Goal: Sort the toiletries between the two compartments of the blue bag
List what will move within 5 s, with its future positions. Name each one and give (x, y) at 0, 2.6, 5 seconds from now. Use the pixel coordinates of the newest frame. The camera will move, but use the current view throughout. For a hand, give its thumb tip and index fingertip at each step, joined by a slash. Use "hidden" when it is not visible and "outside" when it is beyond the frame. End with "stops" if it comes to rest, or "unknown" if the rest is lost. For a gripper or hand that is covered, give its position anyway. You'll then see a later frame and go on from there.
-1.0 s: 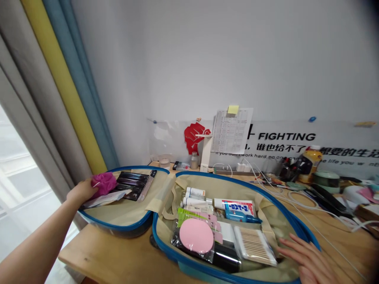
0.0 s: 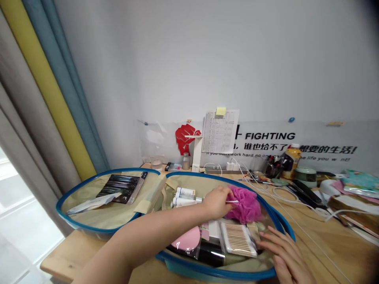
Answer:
magenta bath pouf: (243, 205) (232, 204) (232, 204)
white wipes packet: (94, 204) (194, 197) (205, 205)
left hand: (235, 208)/(232, 199) (184, 199)/(196, 188) (113, 201)/(123, 188)

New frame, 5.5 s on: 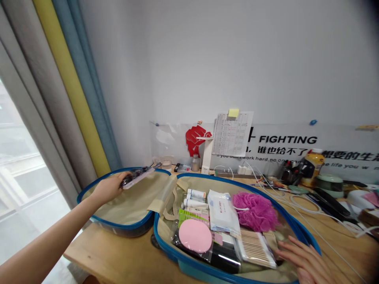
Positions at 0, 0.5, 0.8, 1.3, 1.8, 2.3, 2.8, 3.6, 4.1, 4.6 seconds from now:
black toothbrush multipack: (137, 177) (196, 215) (199, 219) (196, 218) (193, 214) (193, 214) (193, 214) (200, 207) (206, 206) (207, 187)
left hand: (122, 185)/(131, 174) (179, 203)/(191, 203) (186, 210)/(196, 209) (178, 213)/(193, 210) (138, 216)/(144, 207) (131, 240)/(132, 235) (143, 254)/(147, 243) (102, 261)/(109, 238) (105, 261)/(111, 242) (105, 260)/(112, 243)

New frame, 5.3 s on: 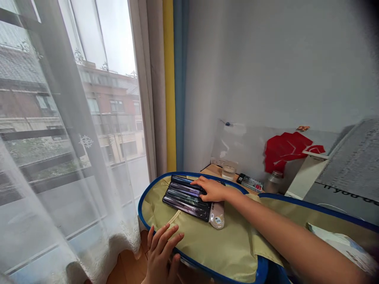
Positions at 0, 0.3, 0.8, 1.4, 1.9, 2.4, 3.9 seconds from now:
white wipes packet: (345, 247) (345, 247) (345, 247) (345, 247) (357, 261) hidden (174, 219)
black toothbrush multipack: (192, 200) (195, 198) (194, 200) (208, 211) stops
left hand: (177, 251)/(182, 235) (177, 248)/(182, 231) (175, 246)/(178, 227) (166, 237)/(167, 220) (166, 237)/(166, 219) (167, 237)/(168, 220) (167, 237)/(165, 216)
right hand: (201, 198)/(192, 185) (196, 199)/(194, 190) (195, 213)/(193, 190) (278, 206)/(272, 197) (341, 264)/(342, 252) unknown

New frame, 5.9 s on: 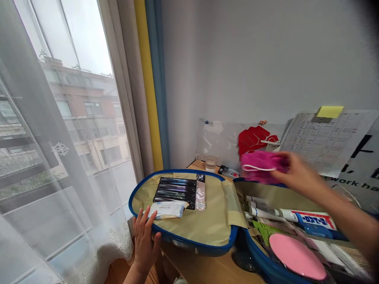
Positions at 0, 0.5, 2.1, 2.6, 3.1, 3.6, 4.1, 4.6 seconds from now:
magenta bath pouf: (262, 167) (156, 186) (148, 194) stops
toothpaste tube: (309, 220) (309, 220) (309, 220) (263, 207) (227, 197) (197, 189) (169, 205) (167, 204)
right hand: (255, 168)/(255, 155) (160, 182)/(164, 178) (290, 200)/(293, 201) unknown

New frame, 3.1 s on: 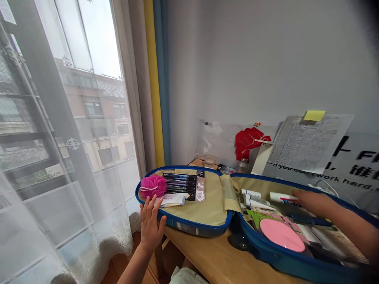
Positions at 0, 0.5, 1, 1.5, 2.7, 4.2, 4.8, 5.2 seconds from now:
toothpaste tube: (225, 183) (200, 176) (174, 194) (171, 194) (179, 196) stops
pink round sponge in clear wrapper: (282, 235) (282, 235) (282, 235) (282, 235) (282, 233) (214, 195) (200, 207) (203, 205)

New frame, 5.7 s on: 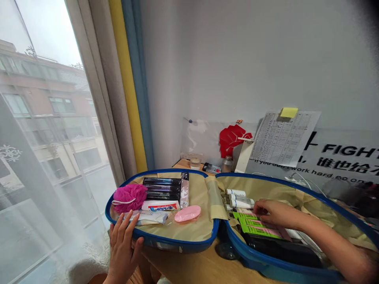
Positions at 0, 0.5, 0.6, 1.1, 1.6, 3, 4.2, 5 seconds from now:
green and pink sachet: (255, 218) (253, 215) (253, 215) (236, 178) (182, 186) (182, 189) stops
green and pink sachet: (259, 225) (259, 225) (259, 225) (259, 225) hidden (258, 222) (223, 177) (186, 190)
right hand: (264, 218)/(256, 217) (259, 214)/(257, 216) (259, 215)/(257, 216) (237, 184)/(237, 188) (178, 187)/(181, 189) (261, 218)/(254, 220) (221, 174)/(224, 177) (183, 191)/(187, 192)

